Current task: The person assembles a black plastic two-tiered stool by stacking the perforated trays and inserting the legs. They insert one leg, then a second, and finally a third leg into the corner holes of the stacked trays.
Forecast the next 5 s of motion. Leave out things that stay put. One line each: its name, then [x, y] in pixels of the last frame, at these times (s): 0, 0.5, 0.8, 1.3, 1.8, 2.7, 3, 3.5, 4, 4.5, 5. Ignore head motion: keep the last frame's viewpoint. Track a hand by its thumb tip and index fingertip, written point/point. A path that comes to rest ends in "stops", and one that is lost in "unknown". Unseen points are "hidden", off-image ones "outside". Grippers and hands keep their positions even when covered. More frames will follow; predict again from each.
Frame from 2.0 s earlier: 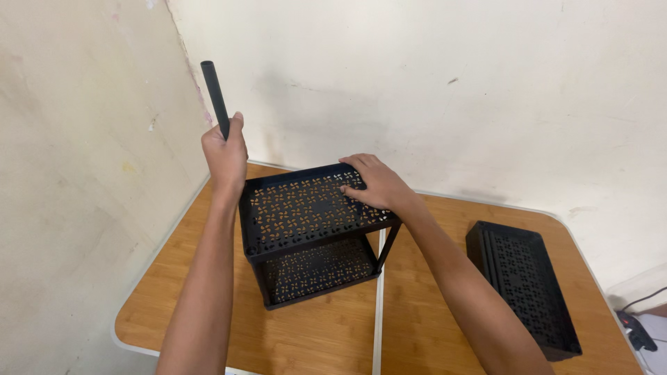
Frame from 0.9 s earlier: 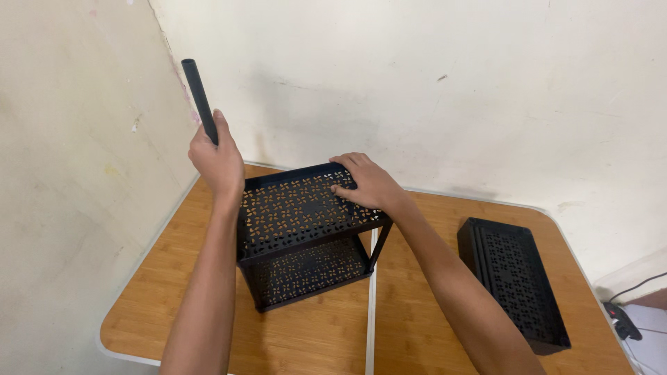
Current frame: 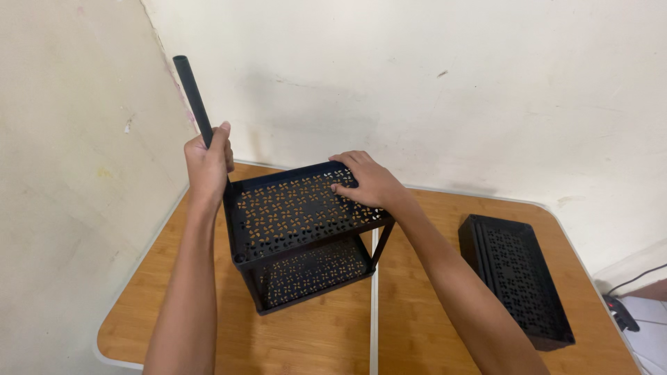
black plastic tube leg: [204, 125] [209, 130] [213, 136] [206, 126] [205, 128] [204, 131] [201, 132] [205, 129] [198, 129] stops
left hand: [225, 125]/[217, 156] [233, 134]/[219, 161] [232, 135]/[226, 167] [224, 123]/[224, 144] [172, 42]/[197, 94] [171, 50]/[190, 98] [168, 49]/[173, 93] [175, 48]/[190, 97] [205, 94]/[212, 123] [217, 113]/[198, 141] [215, 116]/[215, 151]

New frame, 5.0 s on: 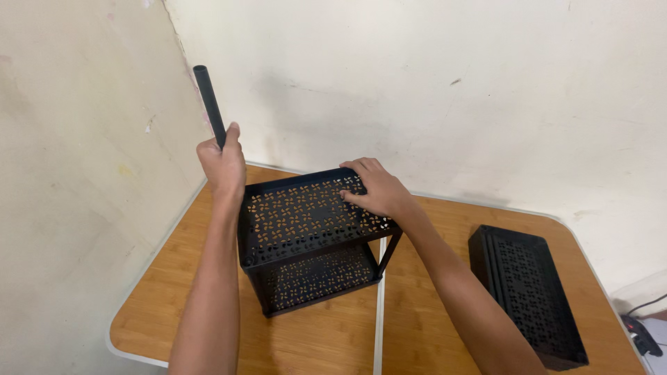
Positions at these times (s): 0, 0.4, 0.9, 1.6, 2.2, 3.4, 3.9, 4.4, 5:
left hand: [234, 123]/[233, 156] [232, 128]/[238, 155] [242, 126]/[227, 158] [203, 56]/[216, 106] [228, 103]/[228, 137] [239, 131]/[220, 156] [195, 53]/[211, 99] [196, 60]/[204, 103] [229, 109]/[214, 134]

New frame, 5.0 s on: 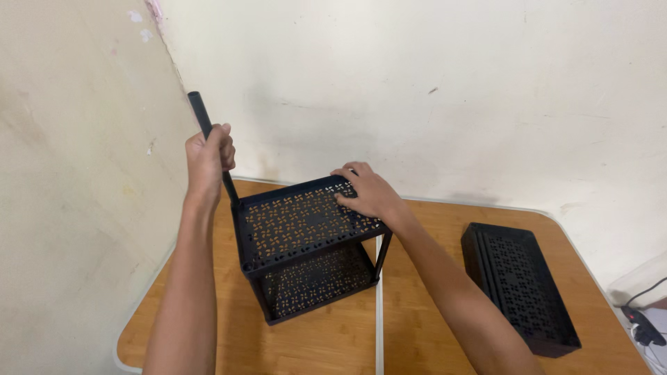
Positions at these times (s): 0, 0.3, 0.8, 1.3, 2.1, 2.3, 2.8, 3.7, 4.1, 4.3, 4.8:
black two-tier perforated rack: [311, 245] [307, 246] [308, 241] [306, 238] [295, 220] [296, 215] [296, 213] [290, 218] [306, 225] [314, 230] [309, 256]
black plastic tube leg: [216, 150] [213, 148] [208, 149] [200, 161] [246, 176] [247, 172] [251, 170] [245, 179] [221, 186] [208, 184] [211, 151]
left hand: [225, 126]/[212, 149] [220, 119]/[216, 146] [213, 119]/[217, 145] [207, 132]/[211, 157] [253, 154]/[261, 172] [255, 154]/[267, 178] [268, 160]/[255, 190] [260, 164]/[258, 197] [242, 174]/[227, 207] [231, 170]/[213, 203] [220, 140]/[230, 150]
right hand: [336, 197]/[334, 174] [330, 212]/[331, 190] [240, 288]/[242, 246] [264, 284]/[255, 254] [321, 208]/[317, 207] [308, 201]/[309, 197] [308, 202]/[307, 196] [304, 210]/[304, 211] [325, 198]/[324, 193] [339, 190]/[340, 183] [336, 188]/[332, 174]

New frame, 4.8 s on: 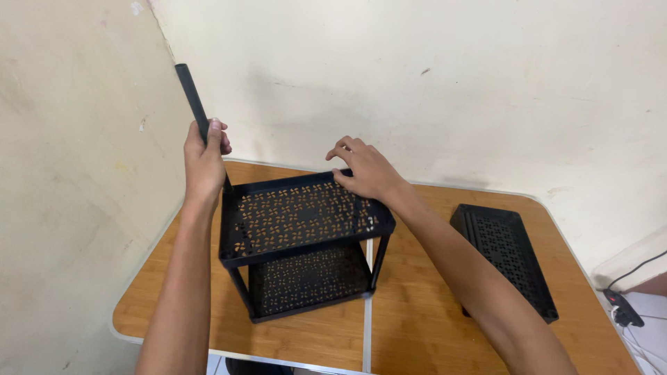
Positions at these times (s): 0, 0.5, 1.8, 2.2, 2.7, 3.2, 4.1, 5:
black plastic tube leg: [205, 130] [214, 128] [218, 128] [214, 129] [216, 125] [222, 122] [215, 122] [214, 125]
left hand: [215, 120]/[225, 130] [221, 110]/[228, 129] [218, 104]/[228, 124] [222, 103]/[220, 139] [221, 103]/[228, 128] [203, 61]/[215, 92] [211, 63]/[219, 96] [220, 89]/[223, 127]
right hand: [336, 171]/[332, 157] [327, 196]/[325, 188] [334, 179]/[335, 171] [335, 179]/[337, 171] [340, 174]/[339, 172] [344, 174]/[342, 172] stops

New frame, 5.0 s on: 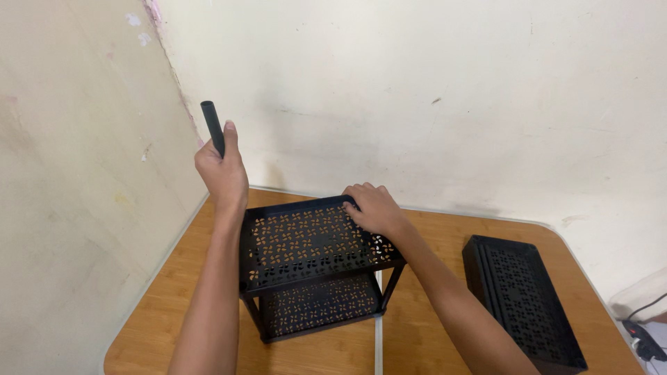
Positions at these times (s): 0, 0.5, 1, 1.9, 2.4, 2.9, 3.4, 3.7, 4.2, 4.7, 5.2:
black two-tier perforated rack: [319, 265] [319, 263] [319, 263] [327, 265] [304, 278] [304, 278] [304, 278] [304, 278] [304, 278] [301, 273] [286, 270]
black plastic tube leg: hidden hidden hidden hidden hidden hidden [487, 305] [492, 299] [451, 210] [393, 168] [386, 154]
left hand: [230, 124]/[231, 160] [235, 131]/[235, 163] [242, 144]/[233, 174] [255, 168]/[224, 169] [394, 186]/[384, 177] [494, 233]/[494, 225] [474, 288]/[476, 279] [477, 284]/[477, 275] [441, 215]/[441, 202] [344, 213]/[331, 213] [330, 209]/[323, 214]
right hand: [346, 206]/[348, 201] [346, 205]/[347, 201] [346, 205]/[347, 201] [355, 206]/[349, 198] [422, 227]/[416, 214] [506, 262]/[501, 246] [483, 308]/[493, 294] [492, 287]/[494, 283] [456, 210]/[438, 203] [401, 172]/[380, 178] [389, 156]/[374, 173]

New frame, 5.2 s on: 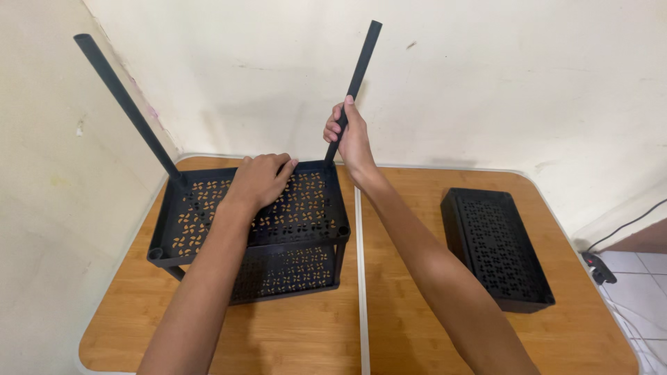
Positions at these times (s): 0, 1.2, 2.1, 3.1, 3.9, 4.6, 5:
black two-tier perforated rack: [253, 229] [251, 226] [254, 222] [268, 225] [263, 229] stops
black plastic tube leg: [352, 94] [338, 99] [339, 93] [342, 82] [338, 91] [331, 92] [336, 88]
left hand: [294, 161]/[288, 167] [294, 157]/[288, 163] [297, 156]/[289, 164] [176, 136]/[182, 159] [104, 39]/[110, 53] [138, 69]/[99, 67] [284, 165]/[273, 150]
right hand: [355, 95]/[339, 117] [317, 109]/[336, 135] [321, 107]/[340, 133] [327, 107]/[330, 124] [344, 21]/[330, 47] [319, 28]/[335, 59] [330, 95]/[320, 102]

